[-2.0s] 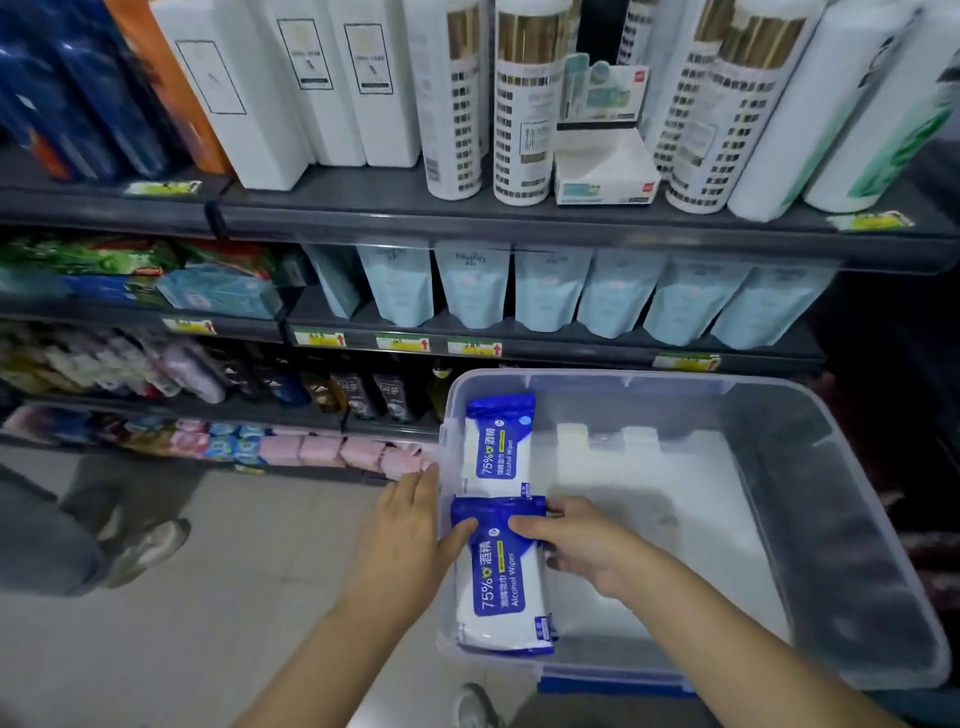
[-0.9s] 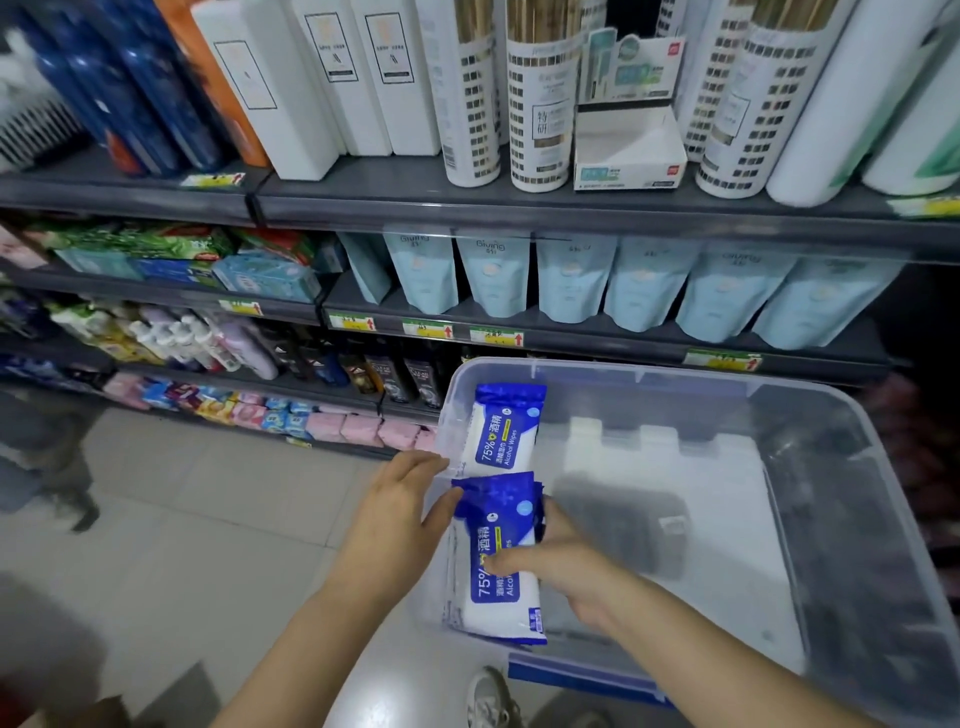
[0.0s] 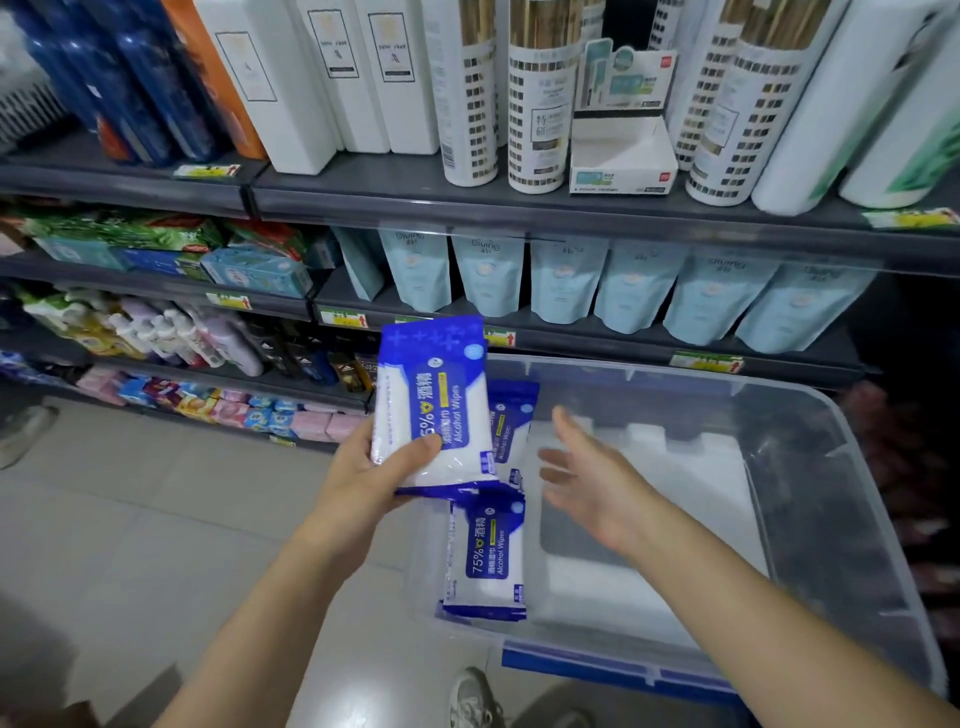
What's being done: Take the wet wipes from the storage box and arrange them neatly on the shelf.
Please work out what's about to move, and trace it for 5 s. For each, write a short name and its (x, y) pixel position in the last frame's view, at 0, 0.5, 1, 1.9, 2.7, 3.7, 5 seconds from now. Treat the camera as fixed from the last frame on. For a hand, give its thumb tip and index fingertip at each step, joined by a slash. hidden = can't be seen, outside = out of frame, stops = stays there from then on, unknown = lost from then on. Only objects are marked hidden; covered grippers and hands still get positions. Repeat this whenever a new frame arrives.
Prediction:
blue and white alcohol wipe packs: (435, 405) (363, 431) (371, 415) (937, 663) hidden hidden hidden
blue and white alcohol wipe packs: (486, 552) (475, 553) (473, 551) outside hidden hidden hidden
left hand: (446, 446)/(426, 416) (358, 471)/(357, 436) (360, 457)/(361, 417) (892, 710)/(883, 626) unknown
right hand: (542, 409)/(532, 429) (491, 550)/(495, 538) (484, 543)/(499, 530) outside unknown

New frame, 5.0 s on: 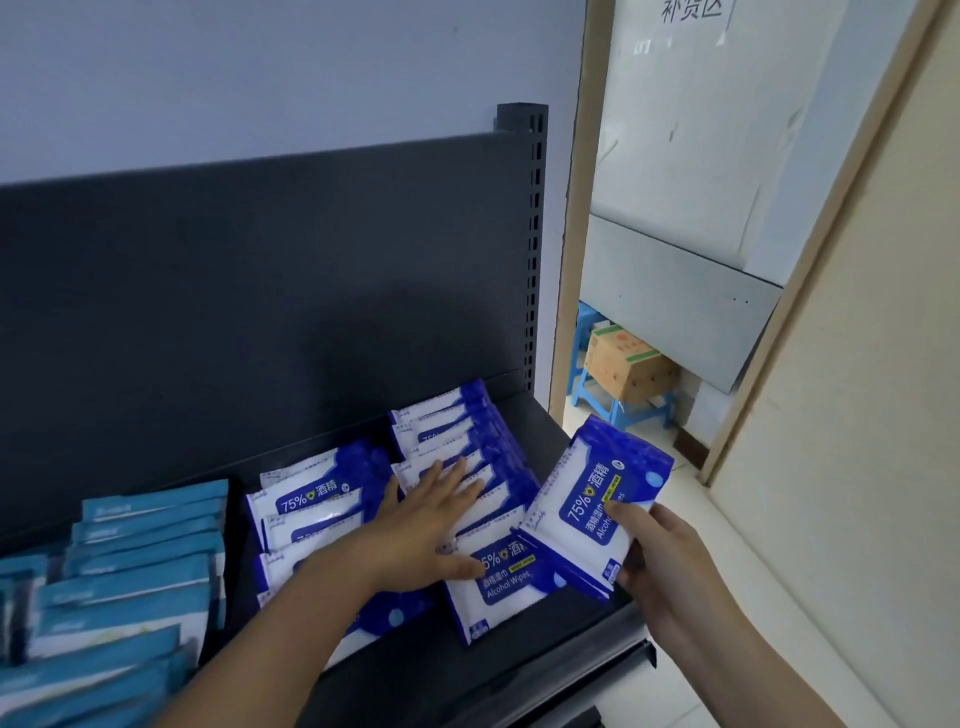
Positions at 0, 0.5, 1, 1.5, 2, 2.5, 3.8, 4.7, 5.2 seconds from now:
blue and white alcohol wipe packs: (498, 570) (518, 586) (518, 586) (518, 586) (518, 586) (518, 586) hidden hidden hidden
blue and white alcohol wipe packs: (595, 504) (433, 529) (325, 680) (337, 684) (332, 668) (349, 707) hidden hidden hidden
left hand: (484, 564)/(481, 471) (396, 572)/(397, 510) (316, 675)/(326, 570) (333, 653)/(327, 551) outside/(273, 665) outside unknown
right hand: (600, 499)/(605, 498) (440, 538)/(443, 511) (408, 553)/(420, 487) (354, 645)/(331, 558) (366, 690)/(337, 600) outside unknown

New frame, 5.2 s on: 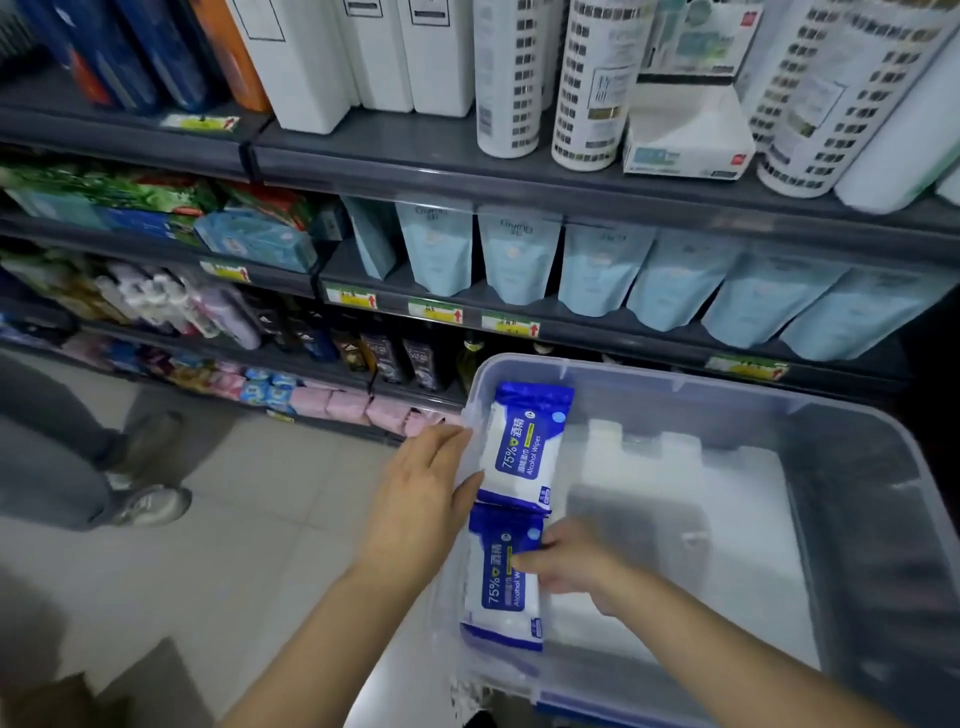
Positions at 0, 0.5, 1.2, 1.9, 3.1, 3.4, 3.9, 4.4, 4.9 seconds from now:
blue and white alcohol wipe packs: (506, 575) (600, 532) (521, 459) (514, 474) (336, 429) (384, 415) (805, 509) hidden hidden
blue and white alcohol wipe packs: (522, 444) (522, 444) hidden hidden (514, 468) (530, 470) (957, 601) hidden hidden
left hand: (474, 481)/(460, 438) (475, 467)/(461, 441) (472, 467)/(467, 443) (469, 463)/(470, 442) (329, 432)/(334, 428) (381, 416)/(384, 408) (742, 478)/(735, 462) unknown
right hand: (511, 566)/(518, 557) (595, 516)/(589, 512) (525, 454)/(539, 447) (492, 463)/(511, 445) (510, 465)/(513, 461) (527, 473)/(532, 464) (959, 605)/(958, 567) unknown

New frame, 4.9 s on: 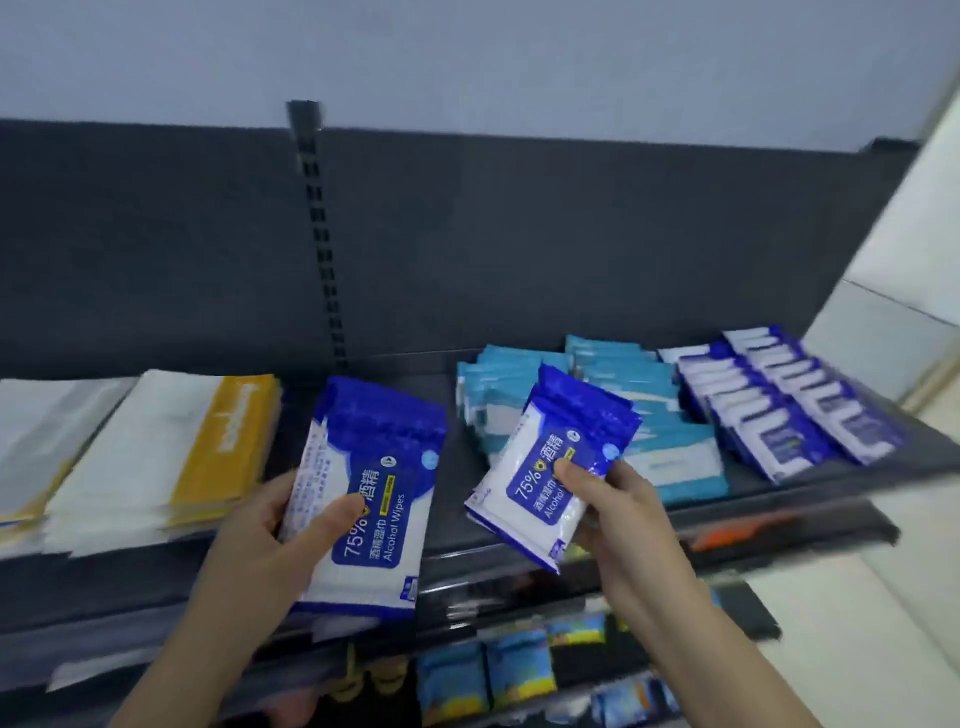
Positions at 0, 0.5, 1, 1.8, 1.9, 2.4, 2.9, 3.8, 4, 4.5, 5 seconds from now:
blue and white alcohol wipe packs: (365, 497) (624, 426) (808, 450) (776, 428) (769, 425) (789, 432) (753, 448) (786, 448) (786, 450) (786, 450) (796, 444)
blue and white alcohol wipe packs: (552, 467) (812, 487) outside (888, 427) (878, 422) (871, 415) (883, 420) (910, 425) (894, 426) (892, 420) (875, 420)
left hand: (358, 504)/(354, 490) (622, 421)/(618, 413) (819, 440)/(790, 432) (810, 411)/(753, 386) (794, 409)/(751, 385) (802, 414)/(793, 350) (743, 464)/(774, 403) (878, 442)/(819, 409) (870, 445)/(810, 425) (855, 445)/(805, 414) (830, 425)/(777, 411)
right hand: (552, 468)/(552, 454) (810, 478)/(817, 468) outside (895, 413)/(926, 418) (883, 410)/(940, 412) (865, 420)/(845, 383) (863, 438)/(833, 391) (877, 444)/(862, 390) (876, 439)/(898, 377) (873, 433)/(869, 372) (858, 435)/(835, 385)

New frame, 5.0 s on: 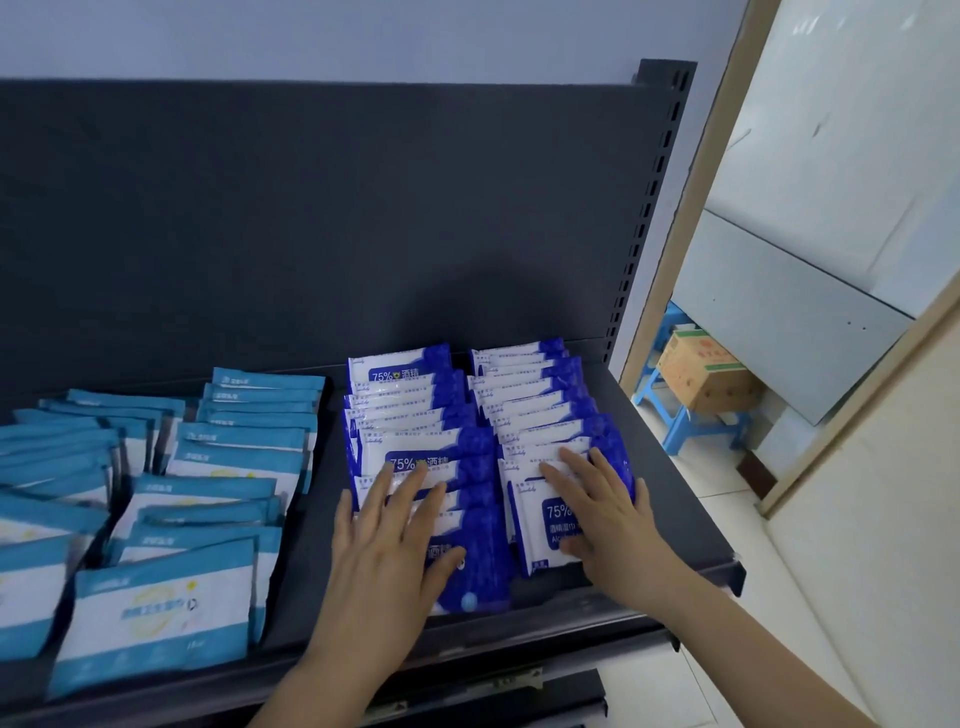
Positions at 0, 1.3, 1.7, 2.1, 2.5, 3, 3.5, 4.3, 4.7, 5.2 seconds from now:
blue and white alcohol wipe packs: (427, 555) (425, 562) (425, 562) (425, 562) (425, 562) (430, 559) (443, 549) (457, 545) stops
blue and white alcohol wipe packs: (573, 513) (580, 497) (580, 528) (566, 495) (578, 540) (573, 534) (581, 524) (581, 524) hidden hidden
row of teal and white wipe packs: (63, 503) (63, 503) (63, 503) (63, 503) (63, 503) (63, 503) (63, 503) (63, 503) (63, 503) (30, 531)
left hand: (458, 536)/(436, 494) (436, 568)/(421, 503) (549, 570)/(542, 521) (535, 546)/(530, 496) (526, 547)/(516, 510) (410, 611)/(395, 534) (398, 554)/(355, 482) outside outside outside
right hand: (560, 529)/(542, 450) (584, 459)/(581, 461) (577, 534)/(574, 476) (563, 503)/(564, 434) (566, 522)/(563, 455) (547, 547)/(531, 479) (491, 541)/(489, 462) (127, 592)/(135, 499) (156, 592)/(129, 517) outside/(24, 462)

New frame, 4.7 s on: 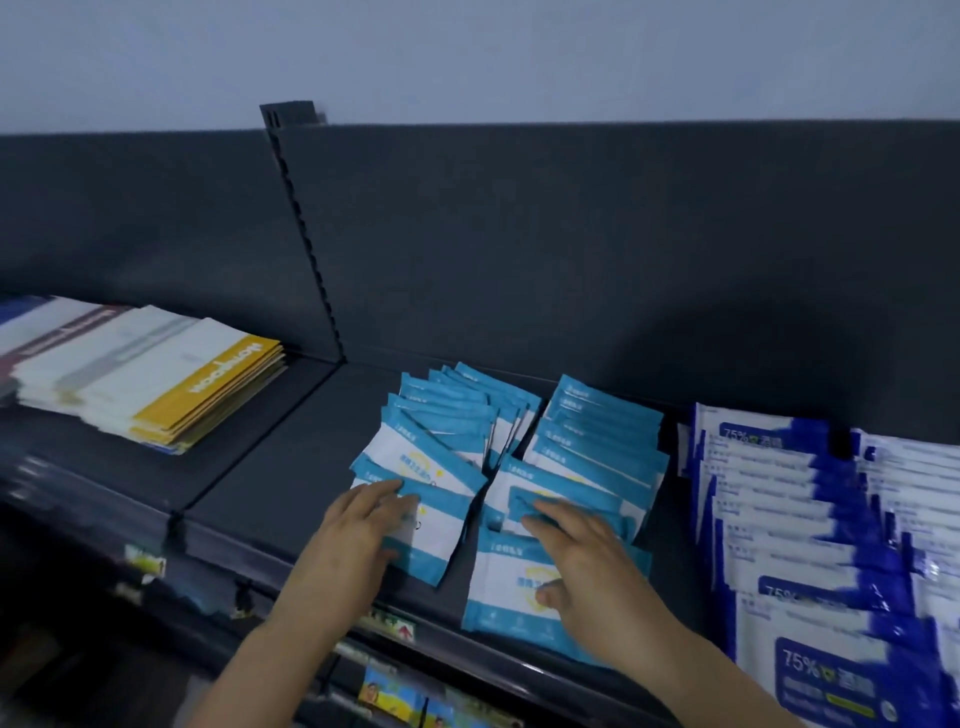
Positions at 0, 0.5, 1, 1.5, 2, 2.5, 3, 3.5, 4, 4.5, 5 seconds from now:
row of teal and white wipe packs: (435, 462) (433, 469) (428, 476) (439, 486) (429, 476) (453, 485) (441, 475) (451, 478) (448, 467) (452, 471) (440, 474)
left hand: (381, 565)/(413, 503) (377, 469)/(365, 414) (364, 499)/(373, 430) (370, 473)/(381, 446) (356, 417)/(371, 401) (402, 392)/(407, 376) (404, 397)/(415, 376) (420, 378)/(432, 388) (418, 386)/(430, 367) (406, 375)/(407, 371) (411, 392)/(424, 377)
right hand: (530, 574)/(517, 495) (430, 485)/(455, 419) (377, 510)/(397, 422) (387, 521)/(384, 462) (403, 463)/(463, 407) (458, 379)/(531, 395) (439, 353)/(488, 378) (458, 360)/(464, 382) (450, 363)/(501, 348) (460, 375)/(504, 384) (419, 369)/(486, 376)

